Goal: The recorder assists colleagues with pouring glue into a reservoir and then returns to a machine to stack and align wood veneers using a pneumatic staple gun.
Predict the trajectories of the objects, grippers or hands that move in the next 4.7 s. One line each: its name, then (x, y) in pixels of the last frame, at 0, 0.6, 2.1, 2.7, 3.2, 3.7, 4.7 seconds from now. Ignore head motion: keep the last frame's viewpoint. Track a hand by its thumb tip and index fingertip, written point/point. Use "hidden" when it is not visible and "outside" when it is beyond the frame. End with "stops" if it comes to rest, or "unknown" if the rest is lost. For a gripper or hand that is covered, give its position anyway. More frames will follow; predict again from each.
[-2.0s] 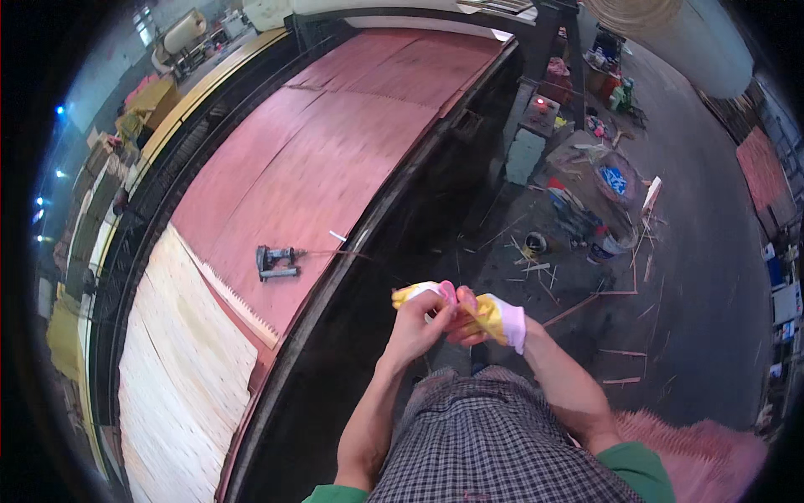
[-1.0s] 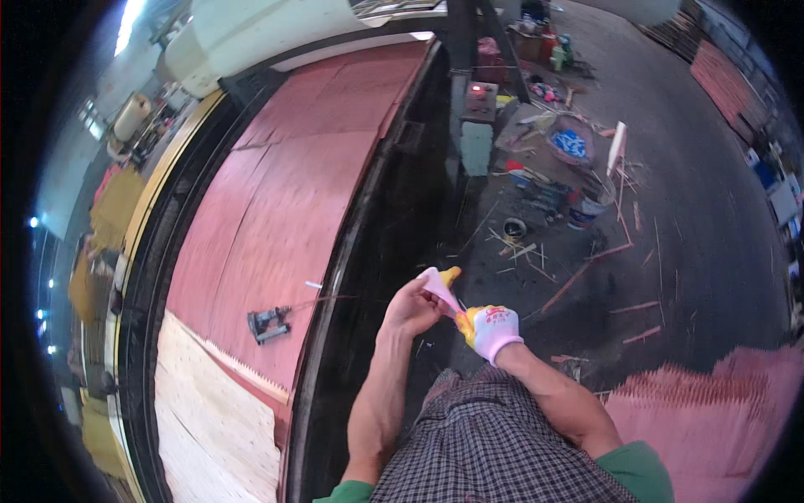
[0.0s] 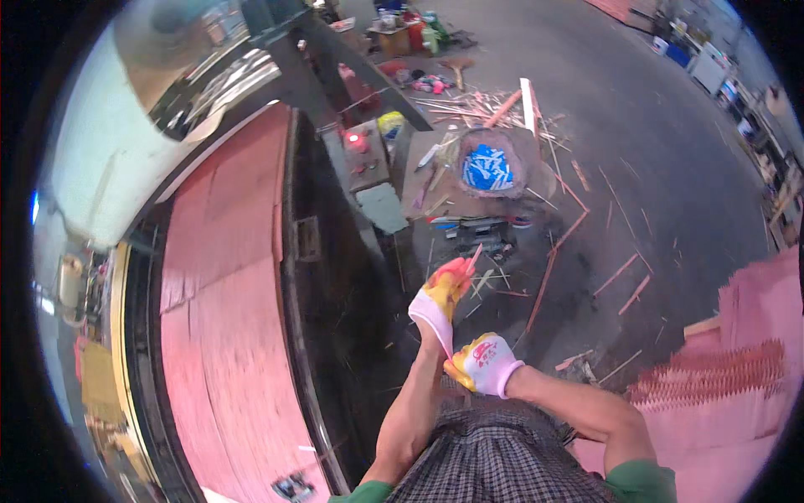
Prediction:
flat metal scraper knife: (425, 189) (425, 189) outside outside hidden outside hidden
left hand: (443, 273)/(456, 262) (437, 225)/(419, 205) outside (635, 500)/(640, 495) outside outside outside
right hand: (448, 368)/(462, 369) (411, 303)/(427, 311) outside unknown

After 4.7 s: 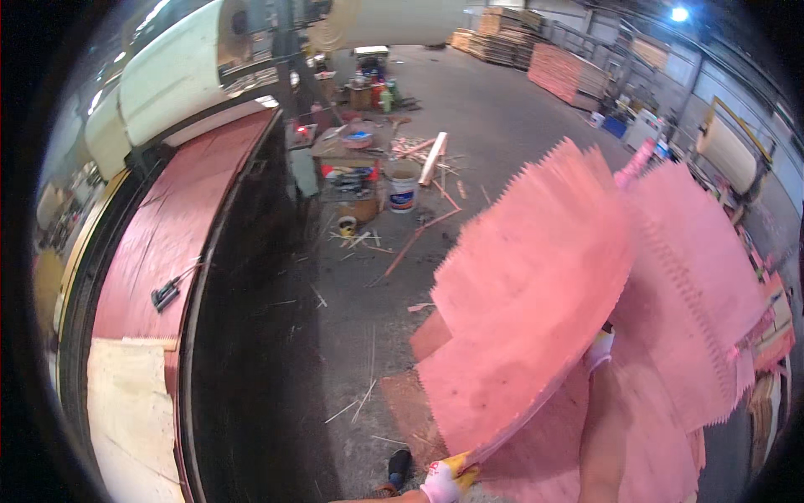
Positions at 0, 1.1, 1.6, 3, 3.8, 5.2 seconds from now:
flat metal scraper knife: hidden (386, 495) (191, 417) (140, 376) (141, 381) (123, 319)
pink serrated veneer sheet: (530, 302) (175, 382) hidden (91, 399) (95, 390) (90, 370)
left hand: (479, 468)/(480, 457) outside outside (146, 489)/(148, 490) (147, 494)/(149, 493) (142, 488)/(145, 488)
right hand: (588, 316)/(587, 317) (385, 471)/(381, 476) (178, 393)/(179, 395) (132, 369)/(135, 374) (135, 378)/(138, 381) (124, 324)/(123, 323)

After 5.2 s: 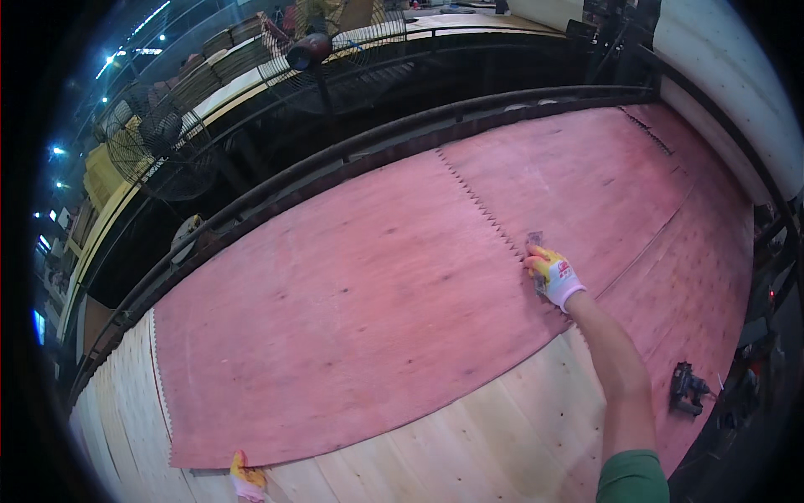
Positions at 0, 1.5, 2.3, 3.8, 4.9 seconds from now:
flat metal scraper knife: (538, 258) (502, 363) (489, 369) (489, 439) hidden
left hand: (237, 452)/(242, 448) (245, 441)/(251, 437) (234, 438)/(244, 438) (482, 329)/(458, 281) outside
right hand: (530, 267)/(526, 260) (510, 328)/(494, 340) (486, 340)/(481, 350) (504, 416)/(493, 408) unknown

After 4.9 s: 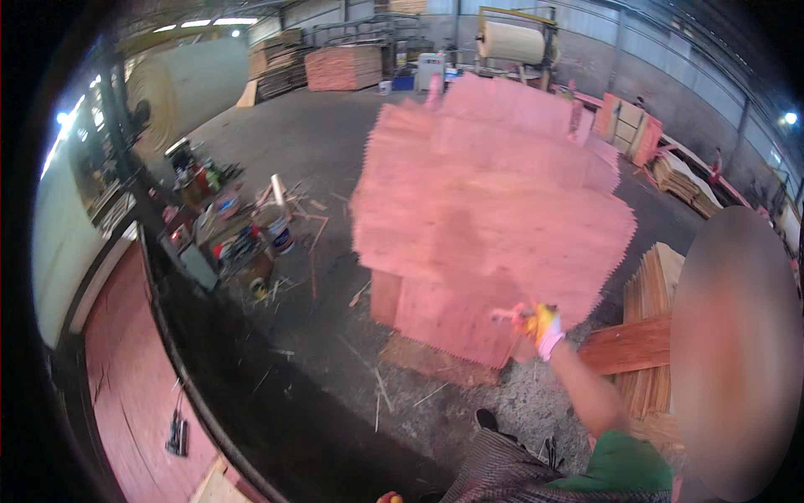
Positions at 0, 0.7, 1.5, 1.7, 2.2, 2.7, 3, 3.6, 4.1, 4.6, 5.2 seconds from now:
flat metal scraper knife: (518, 314) (538, 179) (540, 274) (558, 353) (459, 404) (311, 446) (274, 498) (264, 499) (279, 487) (284, 498) (284, 498)
pink serrated veneer sheet: (490, 245) (511, 218) (460, 294) (442, 305) (392, 334) outside outside outside outside outside outside
left hand: (397, 494)/(396, 492) (484, 175)/(478, 182) (453, 310)/(447, 306) (457, 334)/(450, 334) (456, 328)/(451, 328) unknown
right hand: (535, 298)/(522, 306) (536, 177)/(537, 185) (527, 276)/(528, 283) (550, 325)/(540, 341) (571, 296)/(559, 301) (293, 416)/(299, 433) (250, 486)/(256, 490) (244, 485)/(251, 491) (263, 478)/(270, 484) (266, 491)/(272, 494) (267, 497)/(274, 500)

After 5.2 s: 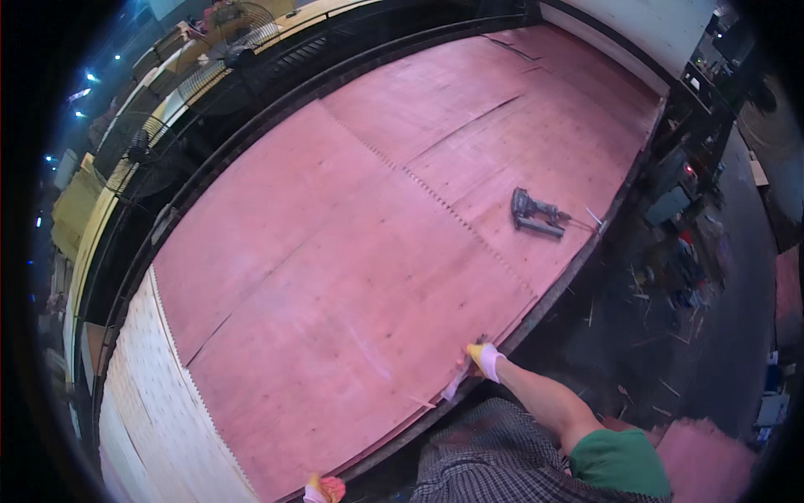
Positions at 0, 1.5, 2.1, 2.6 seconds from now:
flat metal scraper knife: (465, 368) (557, 327) (548, 254) (528, 278)
pink serrated veneer sheet: (358, 327) (359, 335) (348, 342) (348, 342)
left hand: (316, 467)/(330, 471) (464, 265)/(450, 238) (489, 288)/(469, 261) (433, 401)/(421, 420)
right hand: (465, 345)/(460, 351) (539, 310)/(545, 322) (543, 260)/(538, 254) (531, 285)/(527, 282)

